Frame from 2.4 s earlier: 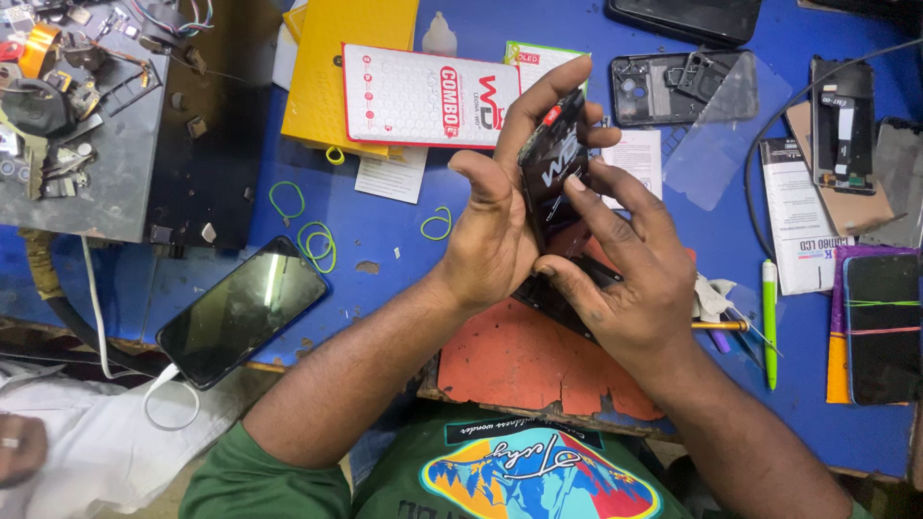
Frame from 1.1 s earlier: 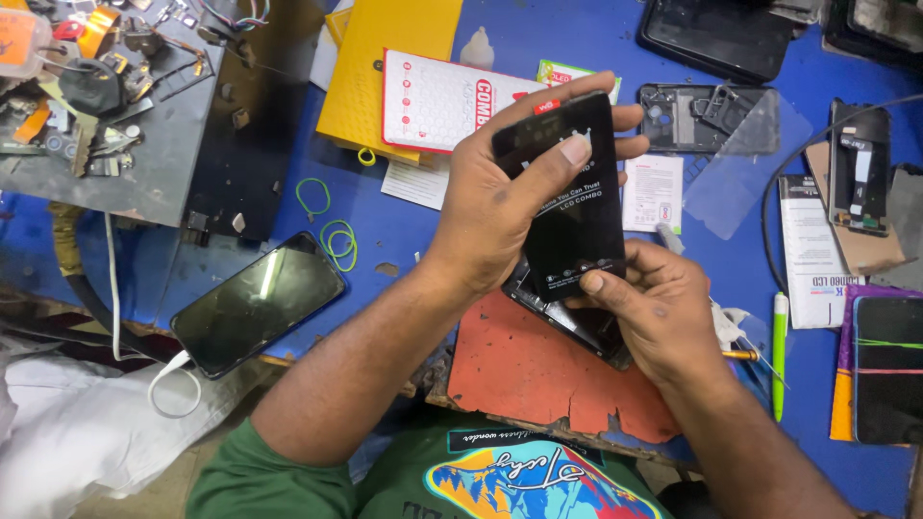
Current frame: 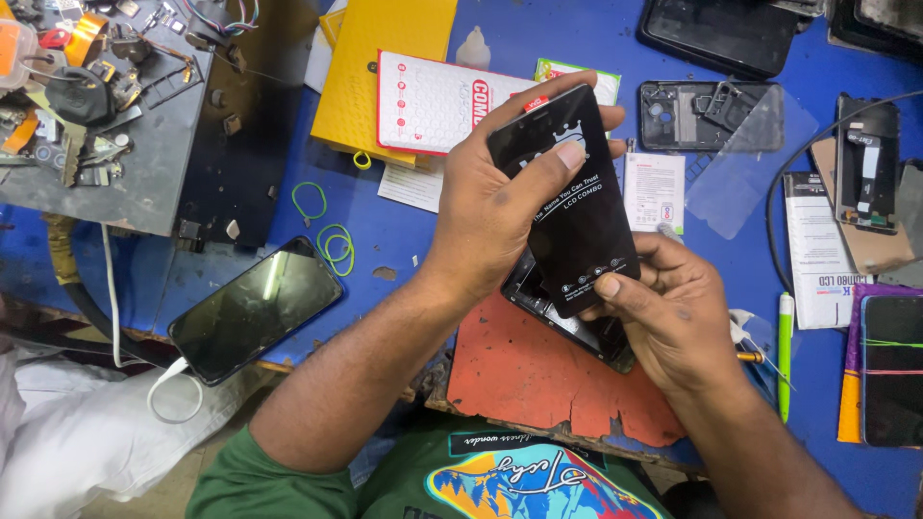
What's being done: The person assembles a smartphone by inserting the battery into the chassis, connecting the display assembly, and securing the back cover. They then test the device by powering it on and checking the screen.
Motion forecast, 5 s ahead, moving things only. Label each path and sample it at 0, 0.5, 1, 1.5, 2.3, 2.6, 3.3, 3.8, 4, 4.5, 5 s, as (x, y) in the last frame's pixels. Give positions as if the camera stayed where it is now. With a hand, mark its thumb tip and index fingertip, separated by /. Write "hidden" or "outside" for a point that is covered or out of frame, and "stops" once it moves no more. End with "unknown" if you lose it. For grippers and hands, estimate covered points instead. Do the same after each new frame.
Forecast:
smartphone chassis with display assembly: (568, 200) (567, 200) (546, 201) (581, 182) (596, 256) (598, 258) (598, 260) (596, 260) (596, 258) (583, 241) (578, 226)
left hand: (576, 152)/(583, 80) (574, 149)/(581, 82) (542, 144)/(540, 96) (533, 132)/(522, 76) (580, 179)/(656, 156) (588, 184)/(654, 160) (592, 185)/(650, 164) (588, 184)/(648, 165) (599, 190)/(647, 167) (539, 145)/(634, 129) (525, 138)/(627, 118)
right hand: (606, 277)/(603, 249) (610, 276)/(605, 247) (609, 273)/(590, 240) (634, 245)/(633, 227) (600, 266)/(610, 245) (604, 265)/(602, 238) (603, 259)/(602, 236) (596, 263)/(599, 240) (598, 265)/(596, 244) (660, 245)/(665, 226) (565, 293)/(565, 242)

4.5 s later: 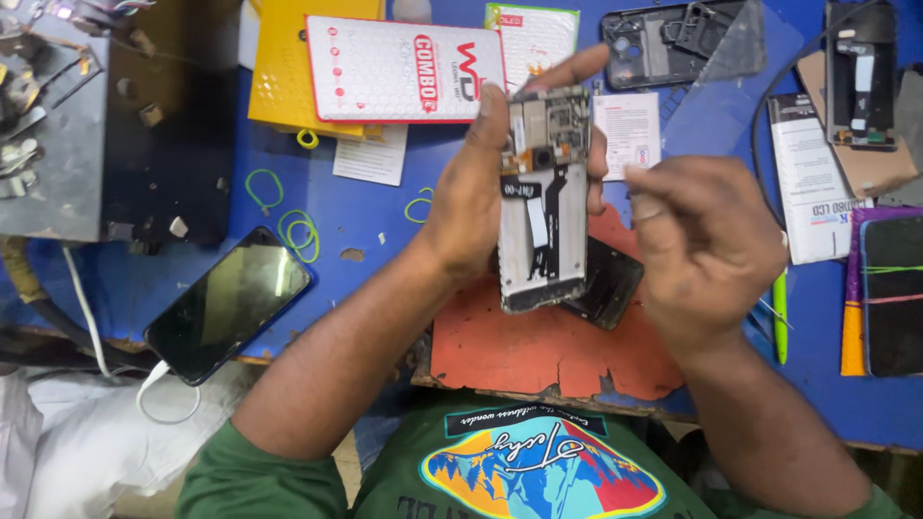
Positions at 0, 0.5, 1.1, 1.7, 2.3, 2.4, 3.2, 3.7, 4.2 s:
smartphone chassis with display assembly: (545, 199) (541, 183) (546, 189) (551, 193) (604, 152) (598, 154) (600, 157) (593, 160) (605, 166)
left hand: (474, 96)/(594, 66) (452, 90)/(582, 53) (459, 107)/(602, 60) (473, 114)/(611, 67) (591, 173)/(589, 121) (582, 166)/(590, 111) (578, 163)/(592, 123) (559, 150)/(577, 123) (575, 155)/(580, 149)
right hand: (632, 195)/(636, 173) (539, 257)/(537, 202) (541, 256)/(537, 217) (539, 250)/(538, 216) (579, 207)/(586, 175) (575, 210)/(583, 175) (585, 198)/(587, 170) (578, 197)/(581, 169) (594, 183)/(600, 163)

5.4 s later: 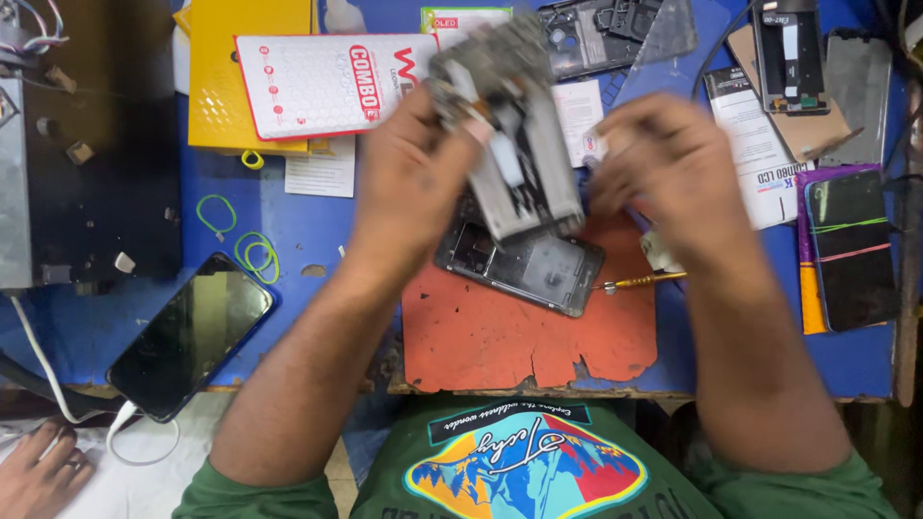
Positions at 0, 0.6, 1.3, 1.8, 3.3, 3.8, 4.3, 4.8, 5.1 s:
smartphone chassis with display assembly: (508, 130) (369, 66) (371, 58) (461, 87) (508, 115) (506, 117) (508, 114) (523, 152) (535, 157)
black phone battery: (474, 106) (474, 106) (530, 129) (622, 86) (523, 144) (522, 146) (525, 145) (530, 167) (543, 171)
left hand: (482, 123)/(490, 85) (335, 56)/(322, 32) (331, 46)/(323, 44) (438, 88)/(431, 51) (492, 136)/(472, 82) (498, 142)/(475, 82) (497, 143)/(478, 84) (492, 137)/(452, 54) (501, 150)/(475, 94)
right hand: (608, 142)/(607, 138) (540, 147)/(581, 83) (547, 143)/(574, 88) (701, 82)/(617, 60) (563, 147)/(561, 133) (566, 155)/(559, 135) (574, 154)/(562, 139) (567, 182)/(589, 172) (573, 184)/(600, 172)

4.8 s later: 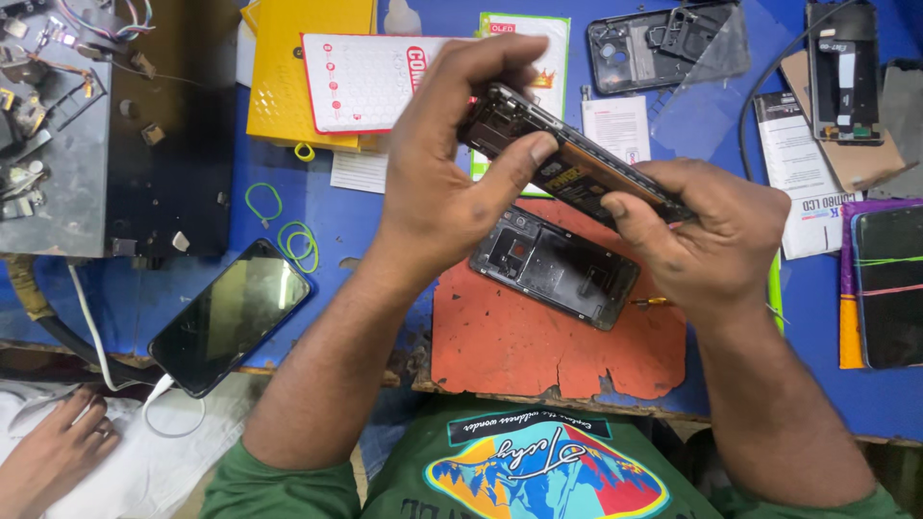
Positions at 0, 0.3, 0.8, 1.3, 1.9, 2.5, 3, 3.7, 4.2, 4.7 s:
smartphone chassis with display assembly: (573, 159) (585, 165) (596, 183) (581, 178) (565, 171) (547, 180) (559, 185) (564, 191) stops
black phone battery: (586, 173) (597, 178) (606, 191) (593, 191) (593, 190) hidden hidden hidden hidden hidden
left hand: (546, 143)/(518, 60) (553, 155)/(534, 99) (556, 175)/(532, 138) (545, 166)/(526, 125) (532, 244)/(521, 12) (563, 226)/(518, 60) (589, 223)/(549, 79) (592, 230)/(556, 91) stops
right hand: (612, 192)/(634, 183) (620, 194)/(648, 183) (631, 194)/(654, 187) (624, 200)/(646, 195) (634, 178)/(613, 177) (582, 200)/(582, 175) (608, 207)/(611, 207) (606, 216)/(617, 218) stops

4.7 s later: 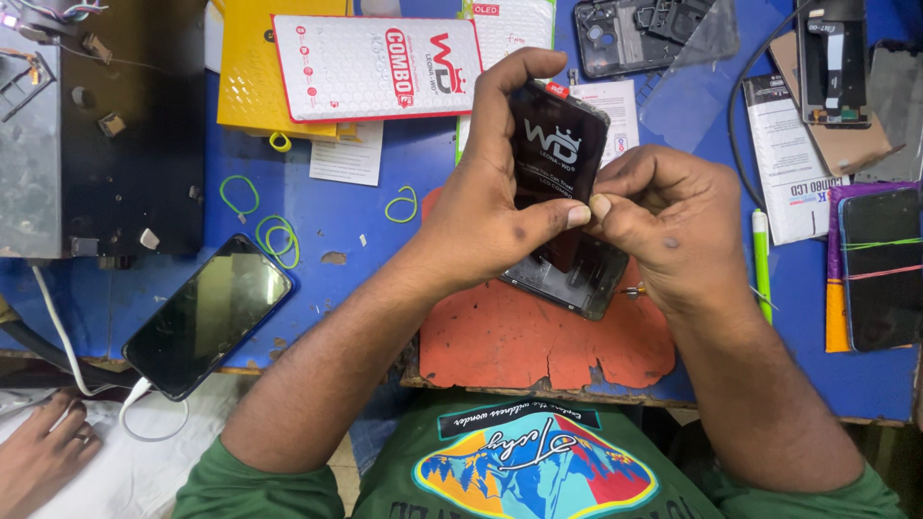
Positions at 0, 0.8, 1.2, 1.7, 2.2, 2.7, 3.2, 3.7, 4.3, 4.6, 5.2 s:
smartphone chassis with display assembly: (555, 174) (555, 175) (557, 175) (556, 174) (557, 174) (555, 172) (524, 109) (528, 118) (534, 115) (530, 122) (527, 124)
left hand: (585, 216)/(545, 68) (582, 218)/(545, 67) (584, 217)/(546, 69) (585, 216)/(548, 67) (583, 216)/(548, 65) (581, 212)/(542, 65) (519, 100)/(466, 10) (492, 76)/(501, 51) stops
right hand: (594, 201)/(607, 203) (594, 199)/(609, 204) (594, 198)/(609, 203) (595, 199)/(609, 201) (597, 198)/(609, 203) (598, 191)/(606, 194) (559, 174)/(560, 164) (564, 181)/(560, 165) (568, 182)/(566, 165) (571, 185)/(564, 167) (565, 180)/(556, 162)

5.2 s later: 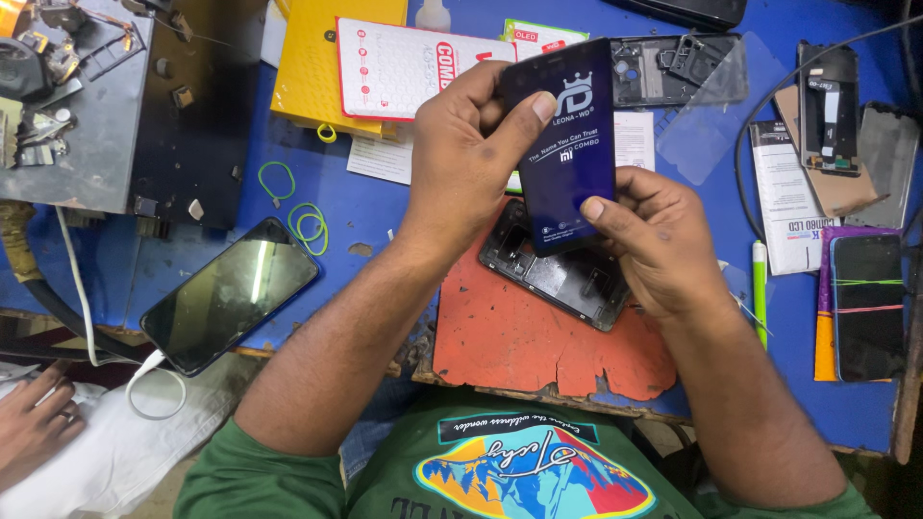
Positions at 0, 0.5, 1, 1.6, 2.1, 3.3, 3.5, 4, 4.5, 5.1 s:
smartphone chassis with display assembly: (564, 146) (562, 152) (567, 130) (600, 117) (588, 129) (599, 120) (603, 119) (607, 120) (605, 117) (613, 127)
left hand: (547, 101)/(552, 80) (551, 105)/(549, 81) (529, 93)/(526, 65) (586, 147)/(573, 95) (581, 173)/(578, 151) (583, 191)/(589, 155) (585, 193)/(591, 155) (589, 183)/(597, 163) (583, 153)/(591, 179) (573, 135)/(595, 182)
right hand: (590, 201)/(581, 184) (586, 210)/(587, 194) (604, 197)/(603, 170) (634, 173)/(621, 149) (630, 174)/(606, 164) (629, 183)/(615, 155) (628, 182)/(617, 150) (615, 191)/(611, 146) (625, 183)/(621, 127) (640, 178)/(620, 133)

